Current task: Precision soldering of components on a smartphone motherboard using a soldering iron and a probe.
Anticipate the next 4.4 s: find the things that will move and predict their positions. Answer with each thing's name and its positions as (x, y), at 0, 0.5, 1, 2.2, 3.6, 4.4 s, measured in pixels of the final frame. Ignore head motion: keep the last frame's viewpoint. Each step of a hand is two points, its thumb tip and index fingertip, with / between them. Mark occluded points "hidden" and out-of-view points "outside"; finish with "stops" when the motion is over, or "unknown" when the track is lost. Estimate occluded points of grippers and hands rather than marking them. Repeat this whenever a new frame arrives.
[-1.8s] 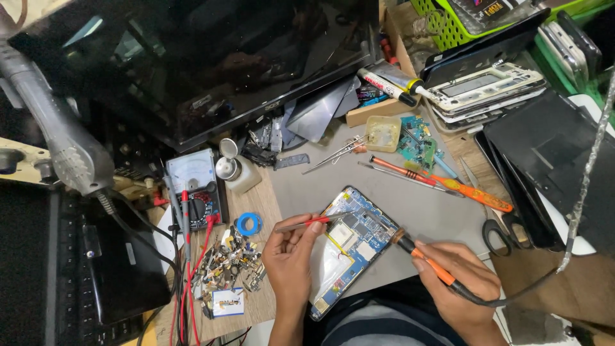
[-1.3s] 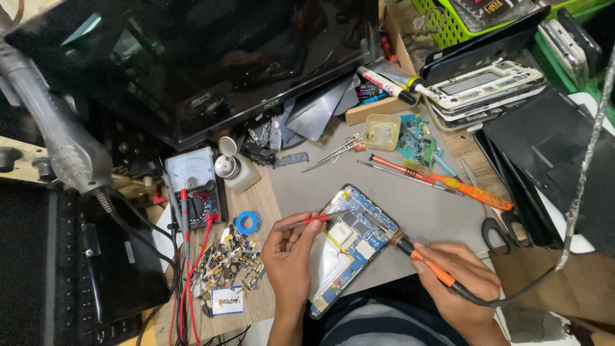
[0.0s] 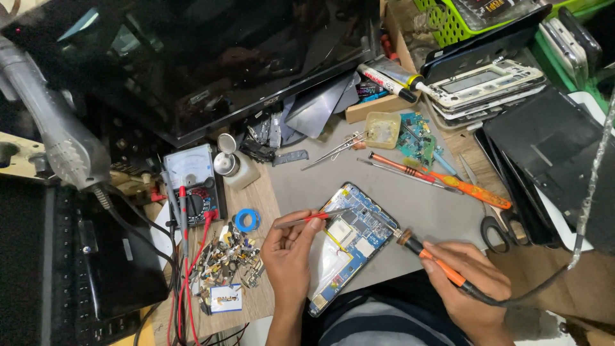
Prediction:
orange and black soldering iron: (434, 260) (435, 261) (434, 259) (504, 232) (477, 225) (435, 244)
opened smartphone with blue motherboard: (344, 245) (344, 245) (344, 245) (333, 240) (343, 223) (333, 213)
left hand: (318, 223)/(310, 213) (319, 223)/(311, 214) (316, 224)/(309, 214) (370, 274)/(333, 201) (365, 299)/(322, 225) (320, 282)/(301, 216)
right hand: (423, 259)/(427, 243) (425, 258)/(427, 243) (423, 259)/(426, 242) (514, 230)/(509, 211) (490, 227)/(477, 211) (442, 248)/(430, 232)

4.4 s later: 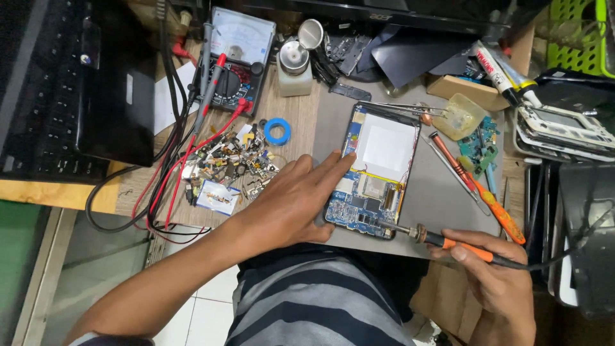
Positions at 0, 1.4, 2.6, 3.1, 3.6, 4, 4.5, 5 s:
orange and black soldering iron: (446, 244) (433, 238) (426, 237) stops
metal tweezers with red grip: hidden (303, 179) (311, 175) stops
left hand: (328, 228)/(351, 157) (291, 172)/(310, 160) (321, 176)/(321, 167) stops
right hand: (453, 250)/(445, 232) (445, 242)/(434, 228) (436, 241)/(426, 226) (434, 239)/(424, 224) (432, 240)/(424, 226) stops

